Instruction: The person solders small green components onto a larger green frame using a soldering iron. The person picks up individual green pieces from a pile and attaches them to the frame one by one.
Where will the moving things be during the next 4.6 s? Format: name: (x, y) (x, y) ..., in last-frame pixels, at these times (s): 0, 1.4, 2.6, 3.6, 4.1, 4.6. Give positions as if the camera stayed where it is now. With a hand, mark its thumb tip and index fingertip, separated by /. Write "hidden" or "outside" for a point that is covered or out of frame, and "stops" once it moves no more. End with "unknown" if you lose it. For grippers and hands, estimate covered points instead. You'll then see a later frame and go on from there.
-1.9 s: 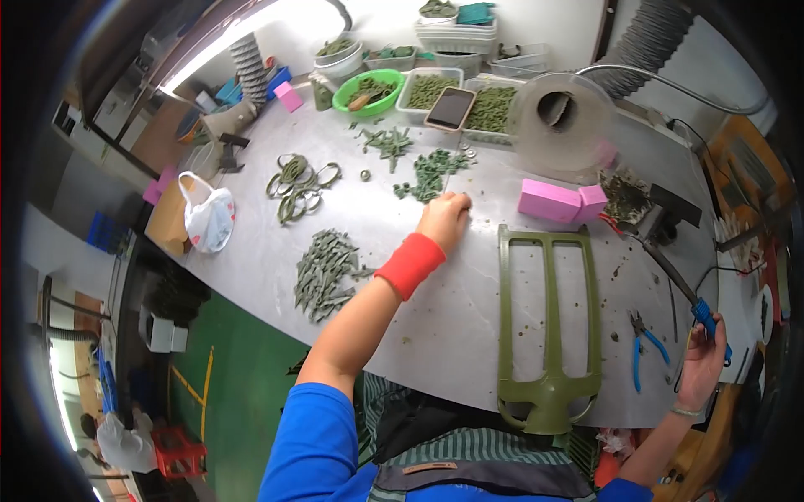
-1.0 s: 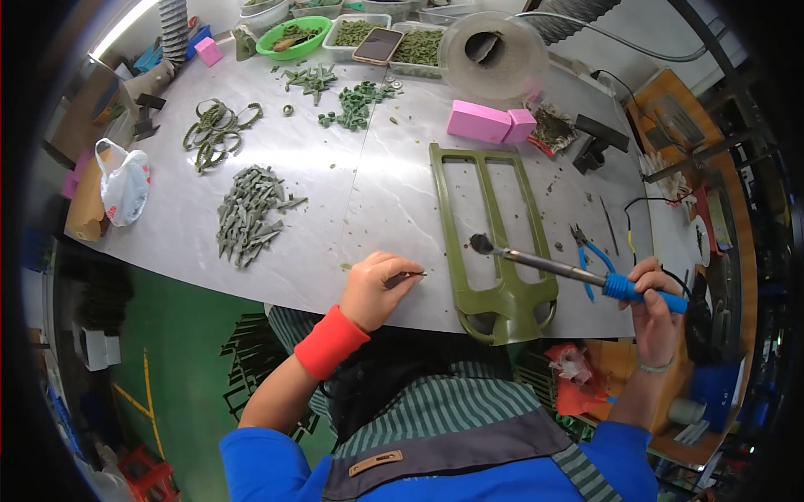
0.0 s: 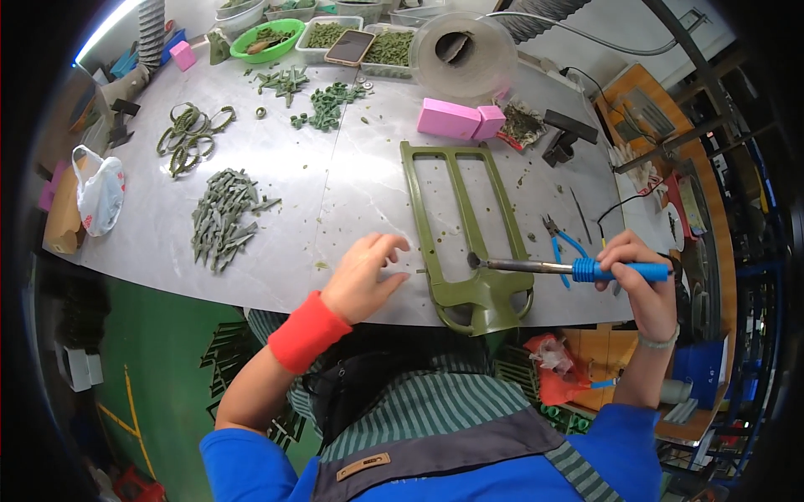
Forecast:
blue-handled soldering iron: (568, 269) (544, 212) (554, 196) (555, 207) (545, 222) (541, 219)
green spear-tip piece: hidden hidden (282, 206) (406, 158) (370, 166) (306, 191)
left hand: (406, 272)/(407, 254) (442, 378)/(438, 357) (274, 205)/(272, 192) (400, 159)/(402, 154) (365, 166)/(368, 159) (267, 197)/(265, 192)
right hand: (623, 268)/(611, 266) (597, 199)/(588, 205) (618, 208)/(608, 203) (622, 235)/(607, 234) (618, 243)/(604, 244) (615, 236)/(601, 238)

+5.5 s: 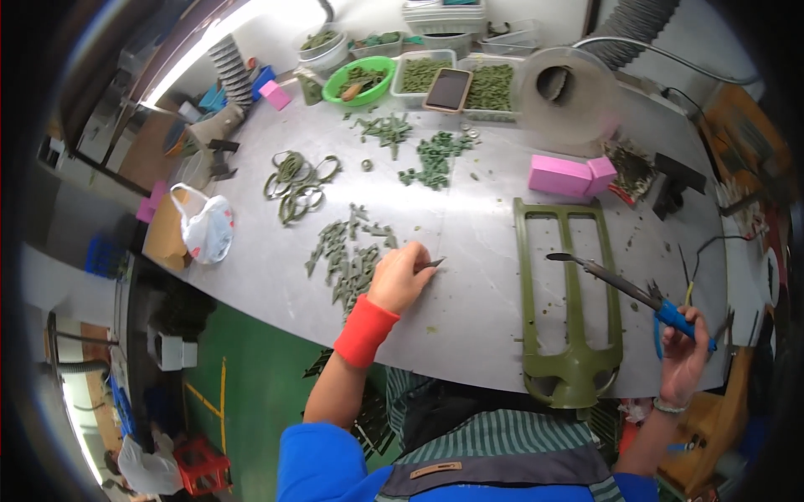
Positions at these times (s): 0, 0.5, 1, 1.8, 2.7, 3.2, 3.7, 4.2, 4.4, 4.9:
green spear-tip piece: (430, 265) (515, 243) (521, 239) (475, 261) (467, 263) stops
left hand: (432, 269)/(422, 264) (508, 244)/(511, 239) (511, 239)/(513, 234) (469, 263)/(470, 257) (423, 254)/(421, 246) (371, 215)/(364, 201) (374, 297)/(369, 280) (376, 265)/(366, 254) (376, 265)/(366, 258) (355, 255)/(348, 246)

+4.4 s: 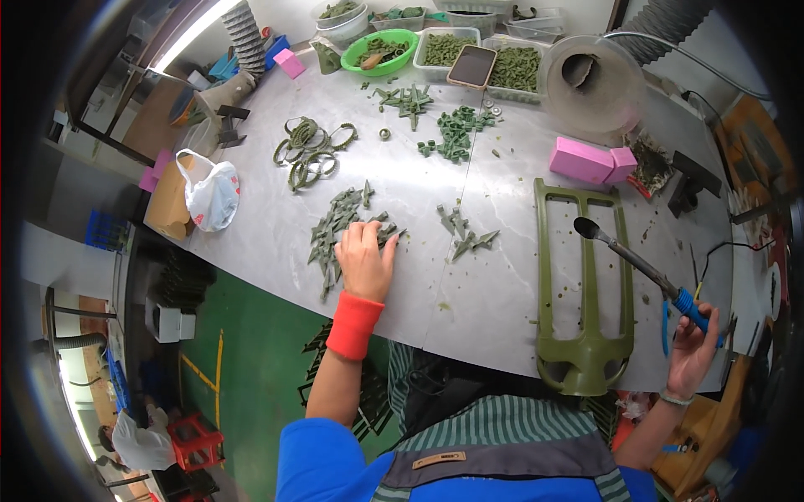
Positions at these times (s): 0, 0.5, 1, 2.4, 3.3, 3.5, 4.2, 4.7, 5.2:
blue-handled soldering iron: (655, 276) (653, 276) (654, 275) (656, 267) (648, 264) stops
left hand: (391, 237)/(381, 229) (369, 226)/(363, 216) (397, 209)/(389, 202) (386, 204)/(384, 189) (370, 244)/(374, 231) (337, 248)/(340, 238) (368, 287)/(356, 271) (343, 268)/(325, 257) (333, 242)/(319, 223)
right hand: (716, 314)/(703, 312) (715, 309)/(701, 307) (715, 309)/(701, 307) (718, 299)/(705, 296) (715, 297)/(702, 295) (715, 300)/(703, 297) (712, 299)/(704, 293) (710, 297)/(702, 293) (717, 298)/(705, 296)

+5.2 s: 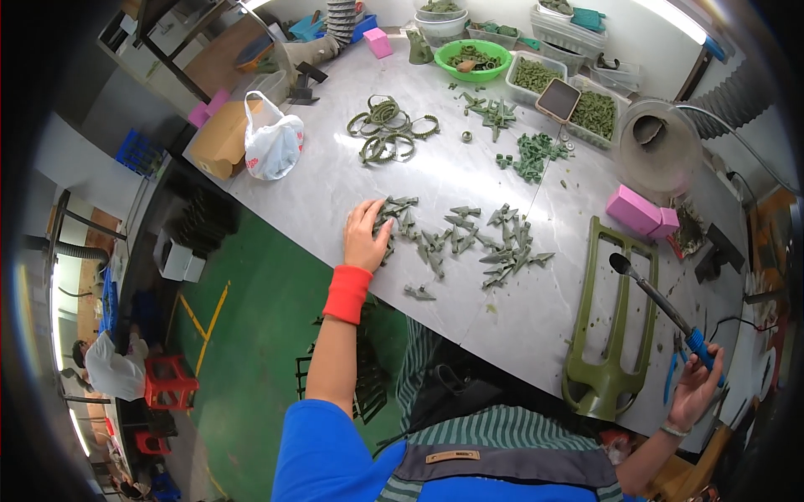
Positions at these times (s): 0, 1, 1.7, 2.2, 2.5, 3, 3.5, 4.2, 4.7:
blue-handled soldering iron: (670, 311) (671, 322) (671, 326) (672, 326) (671, 329) (674, 330) (674, 332) (672, 326) (674, 325)
bunch of small dark green parts: hidden hidden (525, 167) (517, 165) (517, 165) (517, 165) (504, 168) (490, 167) (484, 171)
left hand: (391, 223)/(381, 201) (463, 204)/(460, 180) (512, 183)/(521, 157) (528, 222)/(524, 219) (538, 265)/(537, 253) (538, 264)/(540, 254) (502, 176)/(503, 160) (488, 174)/(488, 161) (540, 182)/(534, 159)
right hand: (721, 354)/(711, 352) (719, 361)/(707, 362) (719, 363)/(707, 362) (718, 363)/(706, 363) (716, 368)/(703, 367) (716, 370)/(704, 369) (716, 371)/(704, 371) (715, 365)/(704, 365) (717, 365)/(706, 364)

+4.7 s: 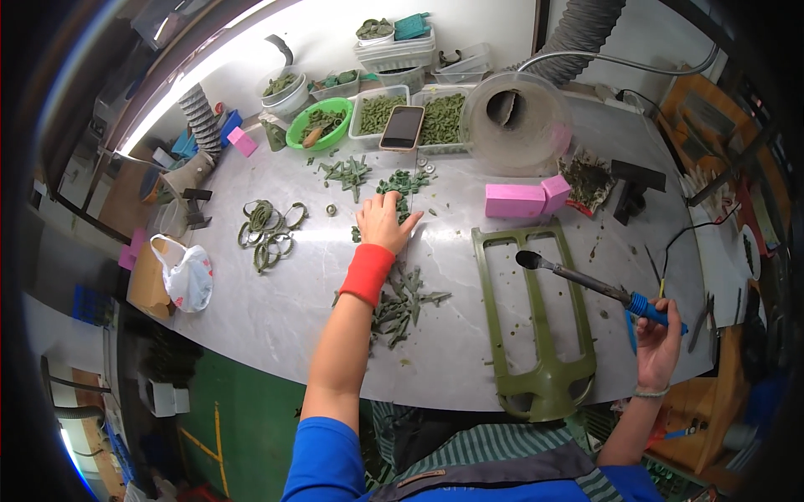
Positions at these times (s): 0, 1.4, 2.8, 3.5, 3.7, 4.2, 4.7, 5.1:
blue-handled soldering iron: (605, 289) (603, 292) (608, 298) (615, 311) (615, 314) (610, 322) (584, 323) (574, 317)
green spear-tip piece: hidden hidden (412, 276) (439, 306) (444, 317) (479, 290) (485, 285) (486, 287)
bunch of small dark green parts: (358, 233) (383, 220) (364, 230) stops
left hand: (414, 217)/(400, 199) (396, 227)/(387, 215) (412, 283)/(410, 279) (433, 310)/(436, 304) (433, 322)/(441, 313) (471, 294)/(473, 286) stops
right hand: (675, 303)/(661, 307) (672, 305)/(659, 310) (681, 315)/(661, 323) (683, 328)/(665, 330) (684, 329)/(663, 329) (680, 334)/(656, 337) (643, 325)/(625, 327) (629, 314)/(610, 320)

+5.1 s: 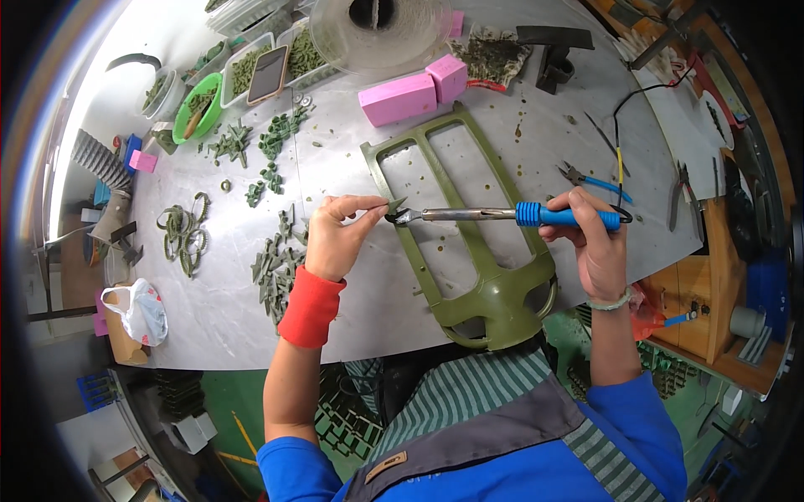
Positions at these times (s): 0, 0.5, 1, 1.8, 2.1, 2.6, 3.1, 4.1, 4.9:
blue-handled soldering iron: (505, 215) (525, 228) (524, 237) (530, 237) (530, 233) (510, 222) (529, 255) (523, 237) (537, 261)
green spear-tip piece: hidden hidden (342, 232) (348, 231) (383, 230) (403, 224) stops
green spear-tip piece: hidden hidden hidden hidden (314, 220) (314, 220) (319, 217) (411, 238) (409, 242)
left hand: (381, 214)/(382, 205) (376, 212)/(376, 202) (314, 226)/(308, 222) (349, 239)/(342, 231) (372, 241)/(375, 228) (391, 231)/(392, 217) (322, 216)/(316, 208) (400, 247)/(403, 235) (289, 236)/(279, 244)
right hand: (578, 197)/(555, 209) (607, 209)/(587, 224) (615, 215)/(593, 230) (621, 215)/(596, 231) (616, 213)/(593, 226) (582, 202)/(563, 212) (614, 225)/(592, 241) (598, 210)/(575, 223) (623, 224)/(602, 244)

